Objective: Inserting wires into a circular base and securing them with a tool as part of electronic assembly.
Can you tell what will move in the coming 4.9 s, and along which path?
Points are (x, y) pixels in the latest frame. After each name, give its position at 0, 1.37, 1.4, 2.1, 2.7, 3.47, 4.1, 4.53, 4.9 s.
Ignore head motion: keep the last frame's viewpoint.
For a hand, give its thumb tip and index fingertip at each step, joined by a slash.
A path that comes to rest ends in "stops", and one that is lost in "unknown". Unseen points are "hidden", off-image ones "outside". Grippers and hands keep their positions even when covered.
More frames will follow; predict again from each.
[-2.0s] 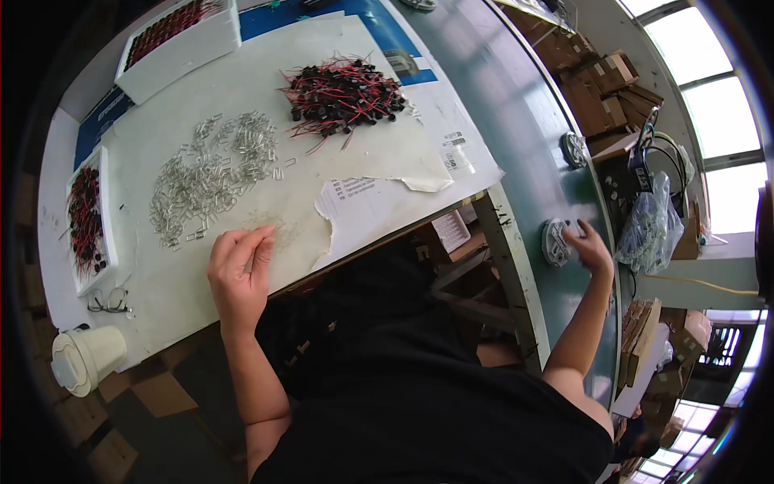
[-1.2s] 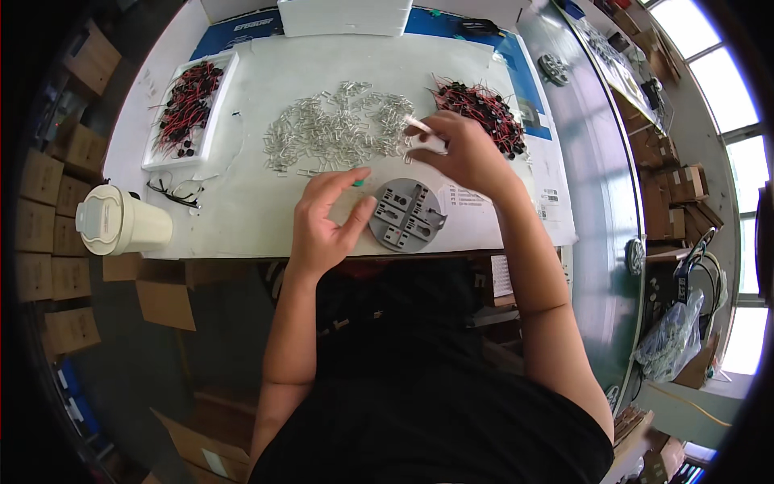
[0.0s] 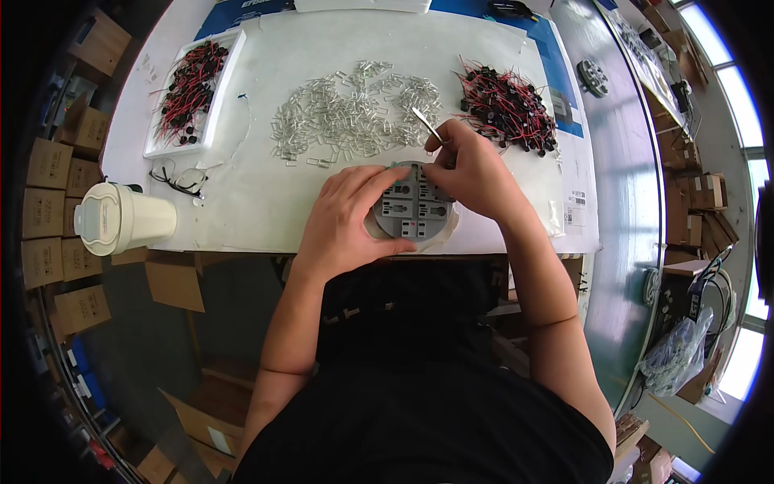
thin metal tool: (431, 128) (425, 143) (425, 146) (418, 146) (470, 122) (502, 133) (496, 183) (491, 214) (448, 204)
green terminal block: hidden (389, 169) (390, 169) (392, 182) (395, 172) (422, 177) (424, 173) stops
black buzzer with red wires: hidden hidden hidden hidden hidden (480, 138) (457, 182) (453, 202) (436, 208)
left hand: (410, 243)/(404, 172) (411, 241)/(397, 171) (411, 240)/(398, 172) (406, 239)/(397, 172) (402, 183)/(395, 160) (433, 215)/(427, 159) (446, 194)/(440, 160) (423, 205)/(416, 204) (412, 203)/(405, 202)
right hand: (424, 168)/(431, 151) (421, 168)/(439, 173) (421, 169)/(438, 173) (419, 172)/(432, 175) (446, 123)/(441, 138) (490, 147)/(492, 135) (462, 188)/(468, 173) (453, 209)/(456, 192) (452, 212)/(452, 200)

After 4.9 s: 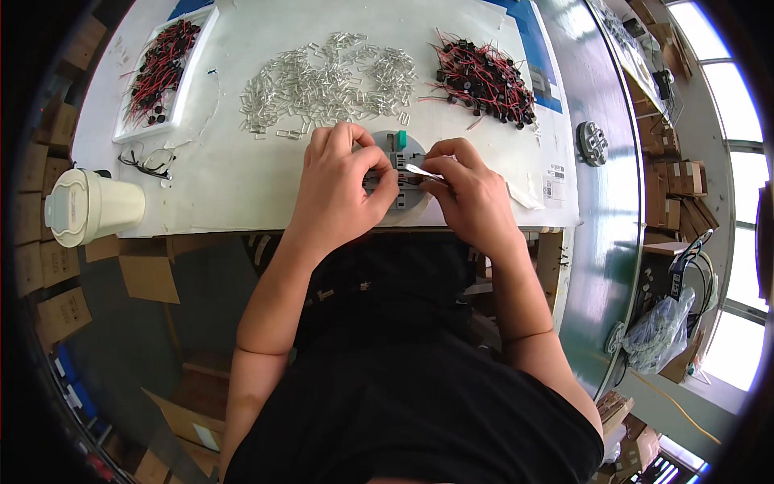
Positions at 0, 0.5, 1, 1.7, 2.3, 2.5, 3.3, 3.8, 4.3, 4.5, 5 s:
gray circular base: (394, 173) (404, 172) (397, 172) (393, 171) (393, 172) (387, 170) (375, 178) (388, 174) (395, 163) stops
gray circular base: (591, 143) (591, 143) (591, 143) (591, 143) (591, 143) (591, 143) (593, 202) (522, 150) stops
thin metal tool: (426, 174) (422, 170) (450, 169) (443, 173) (486, 147) (478, 139) (521, 136) (539, 135) (397, 172) stops
green terminal block: (402, 139) (407, 136) (408, 136) (406, 135) (408, 138) (399, 137) (400, 188) (416, 178) hidden hidden hidden
black buzzer with red wires: (412, 179) hidden hidden hidden hidden hidden hidden (359, 169) (367, 166) stops
left hand: (387, 174)/(380, 173) (394, 176)/(389, 164) (405, 172)/(395, 166) (403, 175)/(391, 168) (402, 183)/(390, 168) (407, 185)/(394, 131) (388, 216)/(372, 137) (387, 223)/(374, 124) (390, 215)/(374, 122) (389, 215)/(375, 121) (382, 217)/(374, 126)
right hand: (430, 182)/(429, 170) (434, 182)/(433, 171) (439, 181)/(435, 171) (432, 179)/(428, 167) (463, 129)/(439, 168) (455, 128)/(435, 165) (590, 196)/(610, 194) (513, 146)/(525, 127) (414, 174)/(439, 180) stops

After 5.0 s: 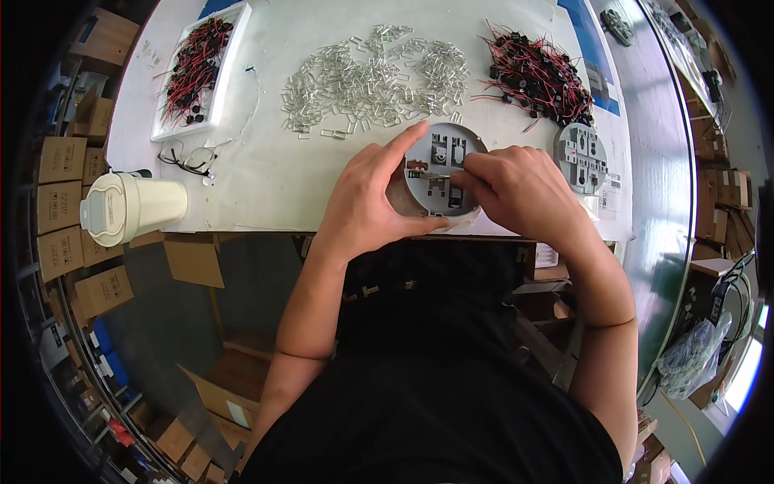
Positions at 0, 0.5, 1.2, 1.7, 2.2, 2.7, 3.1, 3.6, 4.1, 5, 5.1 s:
gray circular base: (444, 169) (442, 166) (445, 167) (439, 166) (674, 185) (683, 218) stops
gray circular base: (617, 27) (617, 27) (617, 27) (617, 27) (617, 27) (651, 61) (656, 51) (423, 209) (419, 187) (421, 181) (422, 181)
thin metal tool: (443, 177) (436, 172) (437, 174) hidden hidden hidden hidden (486, 110) (482, 88) (451, 93) (452, 93)
left hand: (431, 221)/(422, 126) (437, 219)/(428, 121) (438, 220)/(426, 122) (401, 181)/(402, 156) (401, 173)/(406, 156) (394, 175)/(397, 158) (418, 179)/(414, 144) (446, 225)/(436, 138) (440, 223)/(430, 140) stops
right hand: (461, 179)/(485, 184) (448, 179)/(474, 185) (455, 176)/(484, 184) (440, 214)/(452, 193) (688, 194)/(689, 201) (612, 56)/(620, 61) (613, 78)/(618, 76) (474, 136)/(466, 120) (476, 114)/(480, 105) (450, 137)/(454, 124) (450, 135)/(454, 124)

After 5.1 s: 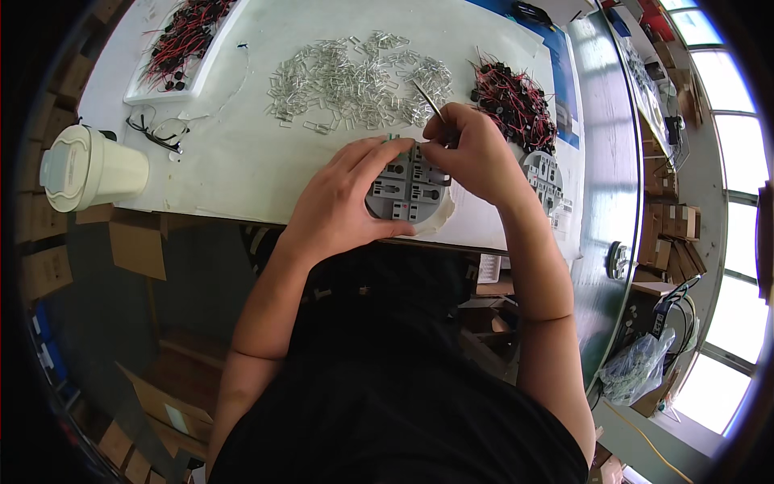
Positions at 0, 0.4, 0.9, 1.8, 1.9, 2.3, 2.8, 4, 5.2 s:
thin metal tool: (433, 108) (440, 119) (453, 119) (492, 127) (492, 113) (485, 104) (496, 167) (493, 186) (527, 230)
green terminal block: hidden (398, 154) (381, 145) (409, 151) (413, 151) (415, 151) hidden (426, 149) (422, 152)
black buzzer with red wires: hidden hidden hidden (476, 120) (478, 119) (477, 121) (453, 169) (451, 189) (429, 189)
left hand: (404, 224)/(406, 142) (401, 226)/(408, 141) (391, 159)/(384, 128) (426, 177)/(414, 123) (427, 177)/(415, 123) (425, 176)/(417, 126) (433, 172)/(435, 147) (439, 192)/(433, 186) (409, 187)/(406, 156)
right hand: (425, 146)/(429, 136) (420, 146)/(433, 149) (431, 128)/(429, 141) (499, 141)/(498, 135) (490, 134)/(489, 126) (480, 129)/(483, 115) (448, 180)/(450, 157) (438, 201)/(449, 181) (469, 197)/(459, 196)

